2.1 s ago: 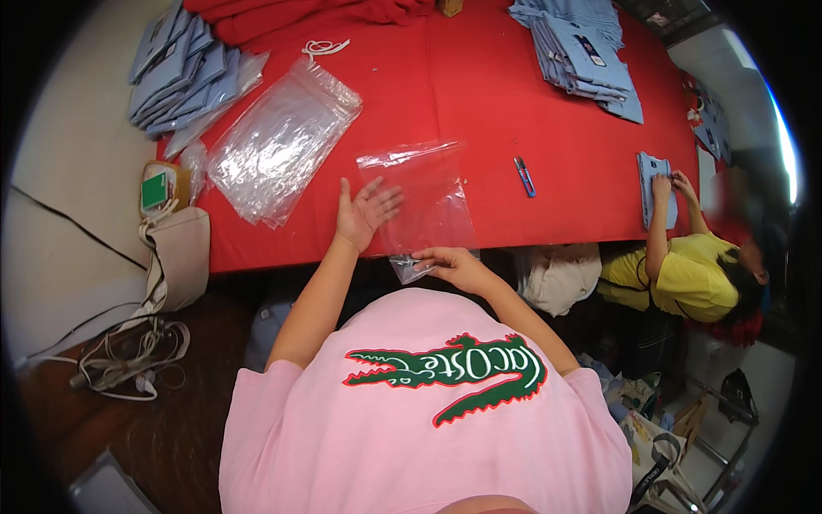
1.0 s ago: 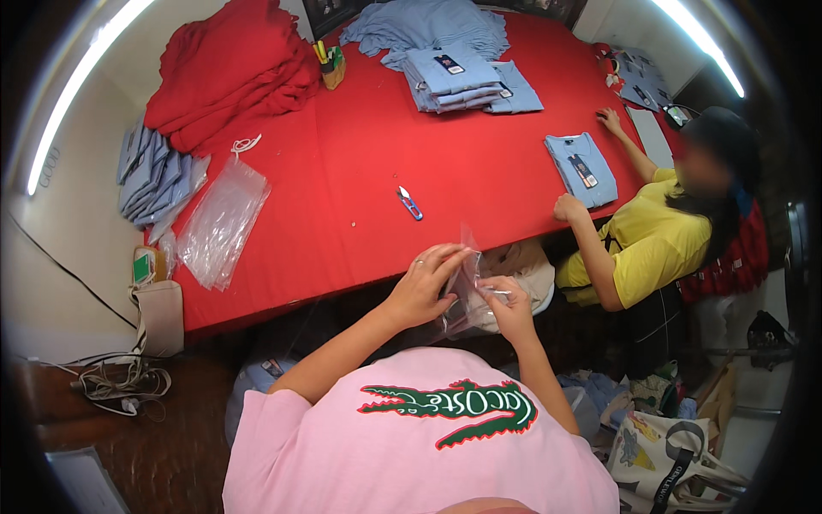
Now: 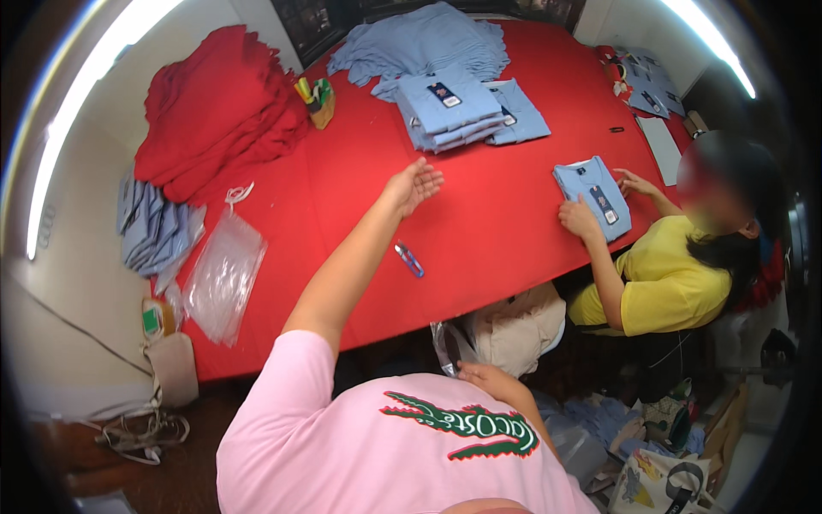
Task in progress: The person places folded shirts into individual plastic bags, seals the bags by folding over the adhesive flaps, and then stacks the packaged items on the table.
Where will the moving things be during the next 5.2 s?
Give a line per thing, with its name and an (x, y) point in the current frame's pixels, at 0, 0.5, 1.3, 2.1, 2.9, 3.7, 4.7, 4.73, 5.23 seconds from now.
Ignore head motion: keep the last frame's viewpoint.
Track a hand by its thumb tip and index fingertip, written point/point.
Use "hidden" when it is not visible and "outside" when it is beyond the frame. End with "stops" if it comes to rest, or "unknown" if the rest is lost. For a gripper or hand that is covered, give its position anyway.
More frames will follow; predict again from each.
clear plastic bag: (450, 347) (451, 335) (428, 353) (380, 379) (347, 374) (347, 370) (333, 347) (331, 344) (336, 335)
folded light blue shirt: (447, 99) (447, 101) (330, 318) (348, 304) stops
left hand: (422, 159)/(431, 168) (429, 107)/(410, 100) (311, 355)/(288, 334) (357, 392)/(356, 388) (304, 364)/(302, 365) (302, 356)/(300, 351) (297, 323)/(292, 318) (297, 321)/(292, 316) (303, 306)/(299, 303)
right hand: (461, 376)/(458, 369) (463, 357)/(460, 357) (432, 383)/(426, 385) (400, 359)/(396, 358) (371, 335)/(372, 328) (371, 333)/(374, 325) (369, 311)/(373, 305) (368, 310)/(372, 302) (372, 283)/(376, 275)

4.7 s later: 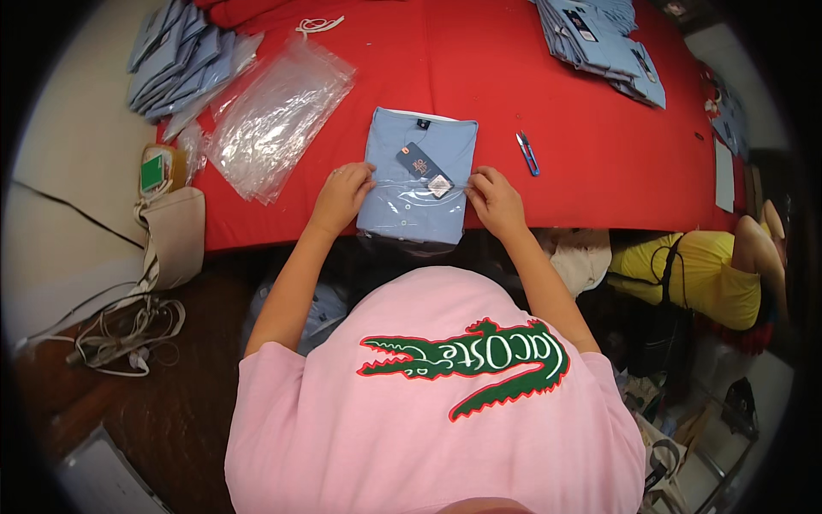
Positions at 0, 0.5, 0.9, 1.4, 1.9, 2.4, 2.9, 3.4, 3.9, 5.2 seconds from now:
folded light blue shirt: (419, 175) (419, 175) (424, 178) (416, 194) (410, 198) (407, 194) (407, 192) (406, 192) (406, 189) (403, 185)
left hand: (374, 182)/(369, 174) (381, 165)/(375, 160) (394, 185)/(392, 181) (394, 172)/(391, 169) (383, 182)/(385, 180) (380, 180)/(385, 179) (376, 173)/(373, 170) (376, 172)/(373, 169) (422, 164)/(424, 163) (431, 168)/(433, 162)
right hand: (469, 189)/(476, 183) (479, 162)/(486, 155) (433, 115)/(441, 98) (419, 136)/(421, 131) (465, 187)/(467, 195) (469, 191)/(466, 194) (459, 184)/(454, 185) (463, 177)/(458, 173) (466, 168)/(462, 164) (453, 177)/(454, 167)

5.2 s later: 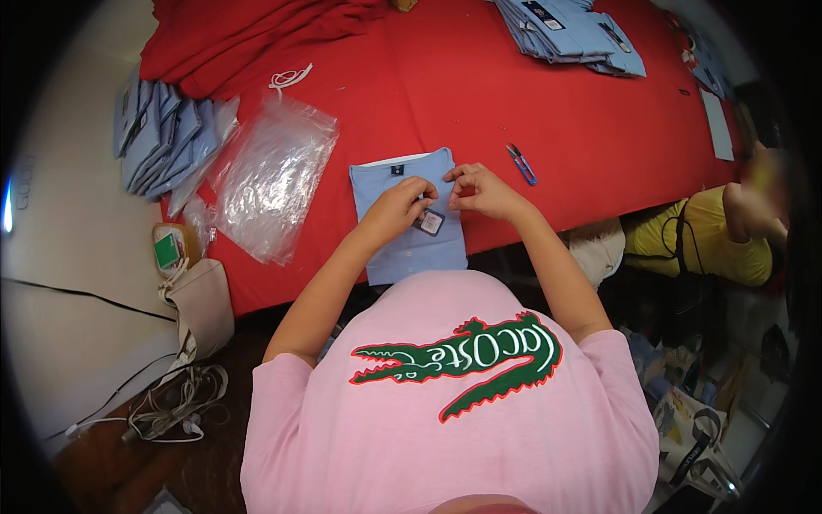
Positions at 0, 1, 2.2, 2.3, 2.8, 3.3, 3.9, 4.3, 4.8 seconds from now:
clear plastic bag: (416, 244) (414, 245) (427, 63) (423, 59) (405, 184) (410, 191) (410, 190) (406, 177) (403, 171)
folded light blue shirt: (410, 217) (410, 218) (433, 67) (432, 60) (402, 168) (407, 175) (408, 177) (406, 176) (403, 169)
left hand: (431, 204)/(432, 197) (379, 231)/(379, 226) (283, 58)/(285, 50) (276, 69)/(280, 58) (391, 267)/(389, 255) (439, 184)/(437, 151) (424, 289)/(425, 249) (377, 203)/(382, 204) (374, 187)/(372, 187)
right hand: (455, 206)/(454, 195) (454, 205)/(458, 199) (485, 29)/(504, 21) (489, 36)/(511, 29) (471, 253)/(475, 248) (481, 271)/(479, 265) (481, 248)/(478, 242) (457, 174)/(454, 163) (454, 165)/(456, 154)

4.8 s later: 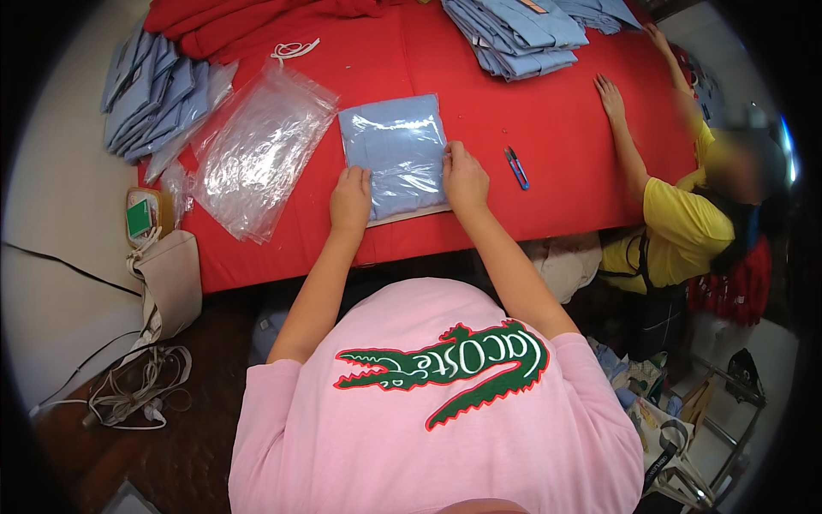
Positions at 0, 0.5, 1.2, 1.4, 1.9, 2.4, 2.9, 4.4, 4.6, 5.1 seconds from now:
clear plastic bag: (397, 159) (396, 153) (380, 157) (380, 162) (384, 149) (424, 157) (446, 183) (120, 66) stops
folded light blue shirt: (397, 158) (396, 153) (380, 157) (380, 162) (384, 149) (424, 157) (446, 183) (120, 66) stops
clear plastic bag: hidden hidden hidden hidden hidden hidden (261, 153) (261, 153) (263, 151) (334, 48)
left hand: (365, 173)/(363, 172) (409, 198)/(400, 159) (402, 153)/(396, 122) (400, 155)/(394, 127) (377, 159)/(358, 131) (390, 171)/(385, 182) (386, 218)/(383, 155) (245, 202)/(236, 191) (234, 194)/(231, 196) (252, 105)/(226, 87)
right hand: (449, 160)/(453, 150) (412, 209)/(419, 166) (395, 184)/(411, 136) (395, 187)/(409, 139) (400, 190)/(405, 135) (424, 225)/(416, 178) (464, 193)/(454, 183) (297, 181)/(278, 154) (275, 202)/(253, 166) (364, 28)/(356, 31)

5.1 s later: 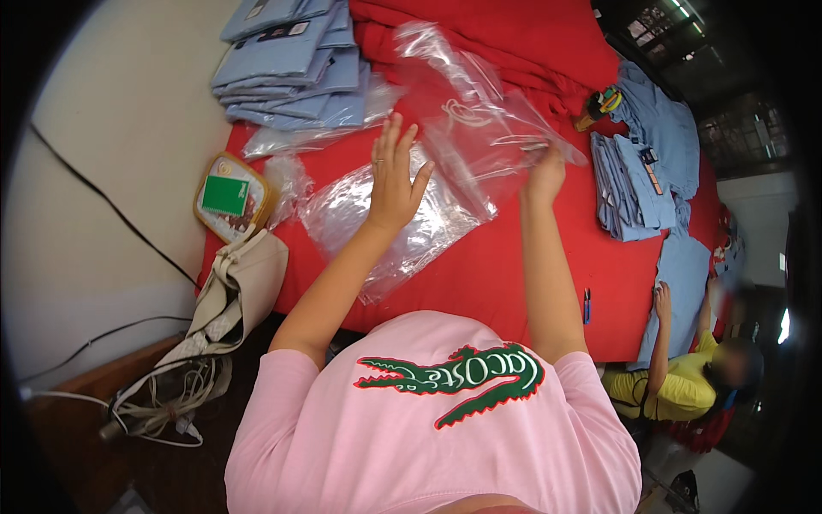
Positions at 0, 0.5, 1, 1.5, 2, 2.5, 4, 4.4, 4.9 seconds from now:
clear plastic bag: (501, 139) (527, 211) (501, 239) (499, 184) (491, 219) (491, 255) (600, 355) (604, 345) (599, 346)
folded light blue shirt with orange tag: (647, 180) (647, 180) (647, 180) (647, 180) (647, 180) (647, 180) (647, 180) (644, 179) (579, 235)
left hand: (434, 167)/(417, 130) (479, 195)/(487, 163) (440, 197)/(451, 164) (472, 206)/(460, 203) (433, 202)/(431, 176) (449, 222)/(435, 178) (620, 197)/(615, 205) (624, 172)/(614, 162) (546, 248)/(534, 222)
right hand: (543, 145)/(535, 142) (563, 218)/(573, 214) (540, 282)/(537, 283) (536, 178)/(556, 172) (542, 213)/(533, 218) (539, 267)/(524, 276) (571, 378)/(579, 367) (610, 338)/(632, 351) (608, 349)/(607, 352)

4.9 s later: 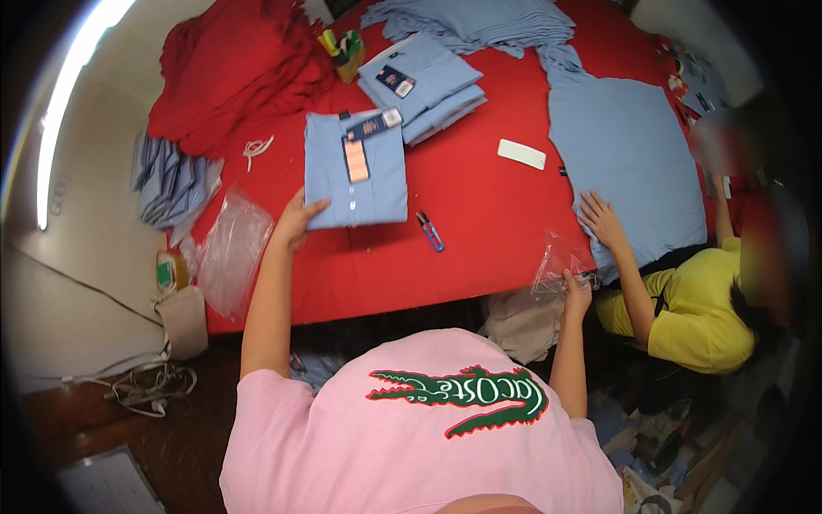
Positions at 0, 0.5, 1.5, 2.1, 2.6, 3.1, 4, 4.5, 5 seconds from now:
clear plastic bag: (555, 272) (496, 297) (408, 337) (393, 347) (371, 357) (364, 354) (364, 327) (351, 324) (360, 314)
folded light blue shirt with orange tag: (356, 168) (344, 275) stops
left hand: (331, 201)/(327, 185) (319, 301)/(300, 283) (413, 336)/(418, 329) (378, 349)/(377, 346) (346, 360)/(345, 360) (342, 364)/(334, 361) (338, 336)/(336, 333) (306, 309)/(308, 306) (308, 275)/(312, 275)
right hand: (566, 272)/(572, 275) (516, 290)/(524, 294) (399, 356)/(408, 343) (410, 347)/(403, 337) (398, 350)/(399, 345) (389, 346)/(400, 345) (391, 303)/(392, 299) (383, 292)/(387, 291) (391, 275)/(396, 272)

